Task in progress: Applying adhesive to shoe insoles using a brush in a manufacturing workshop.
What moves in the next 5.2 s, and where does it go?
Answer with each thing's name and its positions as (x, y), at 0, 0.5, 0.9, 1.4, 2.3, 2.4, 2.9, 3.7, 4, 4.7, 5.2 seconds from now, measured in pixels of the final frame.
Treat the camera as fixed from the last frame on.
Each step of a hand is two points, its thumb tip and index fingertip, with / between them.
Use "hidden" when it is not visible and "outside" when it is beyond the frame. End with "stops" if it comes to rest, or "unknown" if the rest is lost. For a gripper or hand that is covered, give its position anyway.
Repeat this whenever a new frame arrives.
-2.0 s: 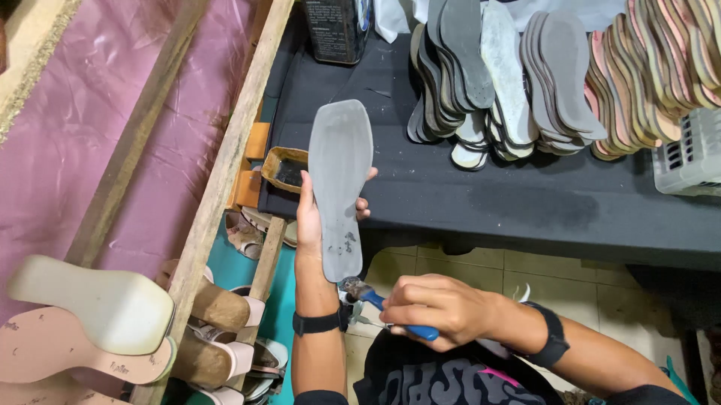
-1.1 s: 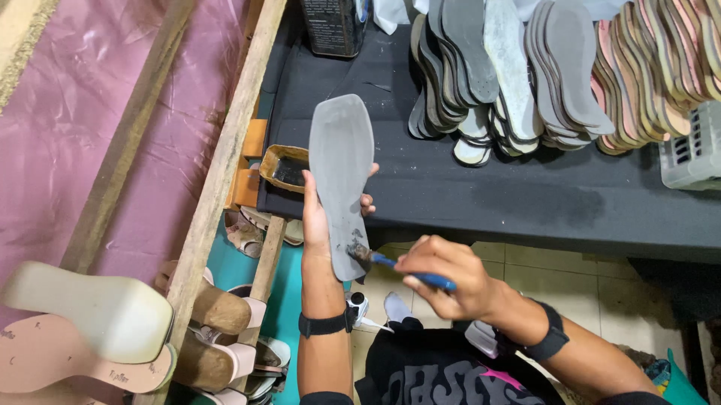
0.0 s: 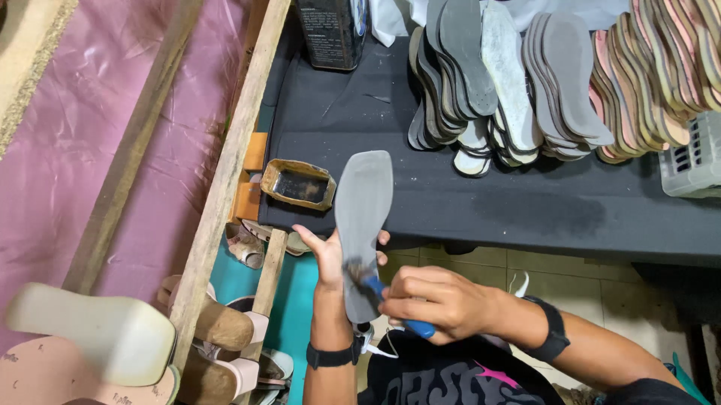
blue-handled glue brush: (389, 298) (394, 289) (429, 198) (397, 226) (356, 182) (338, 176) (317, 181) (311, 188) stops
grey insole with dark heel marks: (359, 233) (359, 231) (373, 257) (368, 250) (317, 274) (312, 279) (297, 283) (478, 258) (636, 281) outside outside
left hand: (290, 227)/(371, 209) (304, 213)/(371, 220) (342, 229)/(388, 228) (336, 226)/(382, 232) (279, 257)/(323, 245) (272, 265)/(316, 250) (257, 269)/(297, 252) (454, 222)/(495, 233) (626, 230)/(651, 252) outside outside
right hand: (397, 323)/(384, 309) (398, 308)/(393, 297) (429, 206)/(431, 192) (406, 242)/(394, 232) (354, 192)/(348, 182) (337, 193)/(326, 179) (329, 217)/(300, 192) (555, 222)/(561, 195) outside outside outside

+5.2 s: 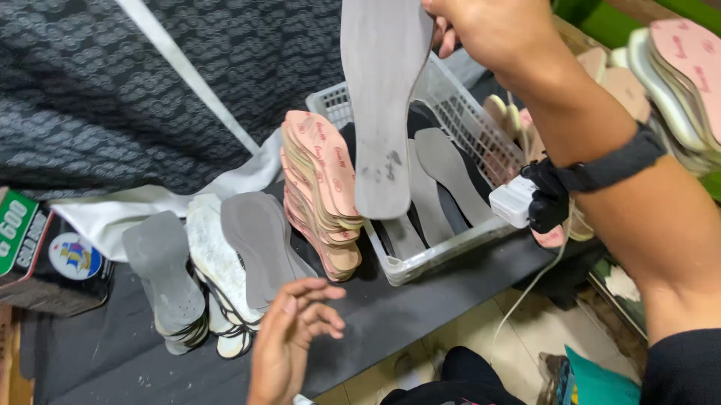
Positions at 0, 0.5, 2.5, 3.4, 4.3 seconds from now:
plain grey insole: (264, 247) (264, 247) (264, 247) (264, 247) outside
left hand: (291, 298)/(321, 284) (247, 201)/(270, 192) outside outside outside
right hand: outside/(426, 21) (389, 44)/(383, 51) (269, 234)/(267, 224) (254, 297)/(277, 273) outside

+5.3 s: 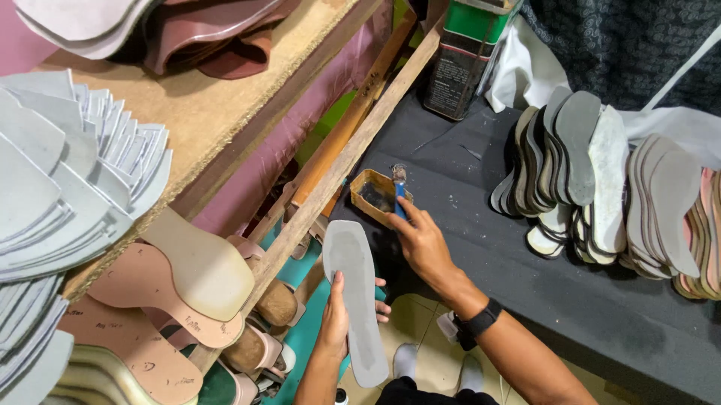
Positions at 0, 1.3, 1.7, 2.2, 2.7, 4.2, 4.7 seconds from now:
blue-handled glue brush: (400, 200) (432, 198) (461, 228) (435, 275) (477, 242) (492, 315) (493, 333)
plain grey insole: (358, 300) (363, 294) (390, 285) (409, 276) (420, 274) (433, 282) (431, 293)
left hand: (335, 272)/(372, 272) (332, 264)/(378, 260) (362, 252)/(410, 254) (373, 239)/(432, 240) (393, 235)/(447, 263) (434, 242)/(469, 260) (434, 253)/(468, 274)
right hand: (402, 231)/(390, 214) (447, 197)/(449, 194) (472, 231)/(470, 220) (449, 289)/(450, 276) (498, 273)/(496, 246) (514, 333)/(519, 321) (515, 362)/(520, 347)

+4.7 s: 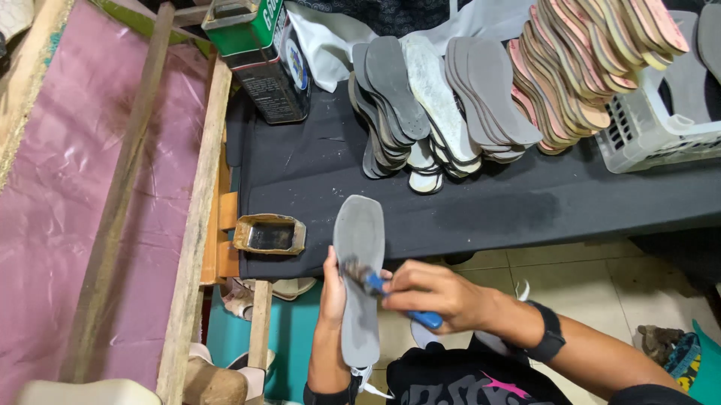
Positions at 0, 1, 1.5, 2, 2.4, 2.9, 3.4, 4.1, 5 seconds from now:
blue-handled glue brush: (391, 294) (505, 280) (572, 296) (621, 263) (651, 273) (651, 280) (636, 291) (620, 291) (610, 338)
plain grey insole: (359, 279) (437, 289) (478, 298) (517, 275) (534, 249) (529, 228) (520, 231) (511, 248) (487, 233)
left hand: (329, 250)/(371, 246) (403, 261)/(437, 251) (439, 273)/(477, 266) (489, 252)/(517, 240) (510, 231)/(531, 222) (505, 211)/(521, 199) (497, 215)/(518, 203) (487, 233)/(508, 220) (465, 222)/(491, 211)
right hand: (398, 315)/(389, 302) (504, 298)/(506, 289) (577, 317)/(576, 305) (618, 280)/(623, 268) (648, 284)/(653, 274) (650, 290)/(655, 283) (636, 297)/(633, 288) (621, 297)/(622, 289) (616, 352)/(615, 343)

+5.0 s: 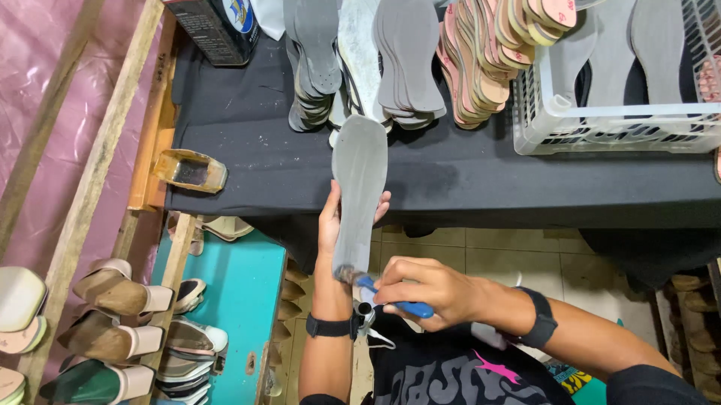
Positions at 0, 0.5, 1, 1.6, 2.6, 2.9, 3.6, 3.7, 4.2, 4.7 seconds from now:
blue-handled glue brush: (383, 292) (376, 284) (361, 274) (315, 220) (209, 219) (189, 244) (185, 247) (192, 222) (188, 208) (191, 218)
plain grey insole: (357, 197) (354, 195) (322, 194) (290, 179) (221, 171) (215, 174) (200, 186) (200, 189) (209, 217) (216, 226)
left hand: (332, 182)/(368, 176) (327, 182)/(367, 177) (293, 183)/(332, 174) (259, 170)/(296, 160) (193, 166)/(231, 154) (186, 168)/(224, 154) (171, 180)/(207, 165) (170, 185)/(207, 170) (182, 208)/(218, 194) (188, 215)/(225, 206)
right hand: (389, 306)/(380, 296) (379, 299)/(373, 289) (363, 284)/(356, 275) (314, 234)/(308, 224) (207, 228)/(203, 220) (192, 246)/(184, 240) (188, 248)/(181, 242) (193, 231)/(187, 224) (192, 214)/(184, 206) (195, 221)/(186, 213)

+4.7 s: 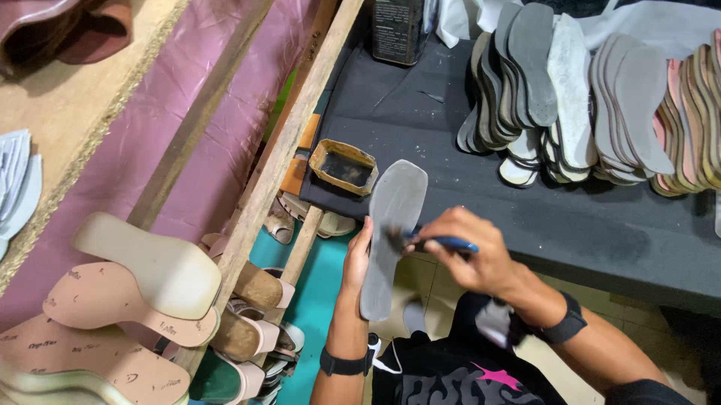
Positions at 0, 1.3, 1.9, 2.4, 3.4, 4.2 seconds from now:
blue-handled glue brush: (429, 240) (413, 254) (414, 238) (426, 251) (416, 185) (368, 153)
plain grey insole: (388, 237) (380, 252) (371, 254) (382, 236) (391, 204) (331, 235)
left hand: (364, 219)/(396, 217) (358, 234)/(385, 241) (347, 234)/(381, 238) (359, 214)/(393, 216) (370, 185)/(399, 186) (303, 222)/(327, 212)
right hand: (429, 244)/(428, 234) (412, 263)/(405, 253) (413, 241)/(410, 232) (422, 258)/(417, 250) (427, 220)/(415, 202) (368, 174)/(362, 159)

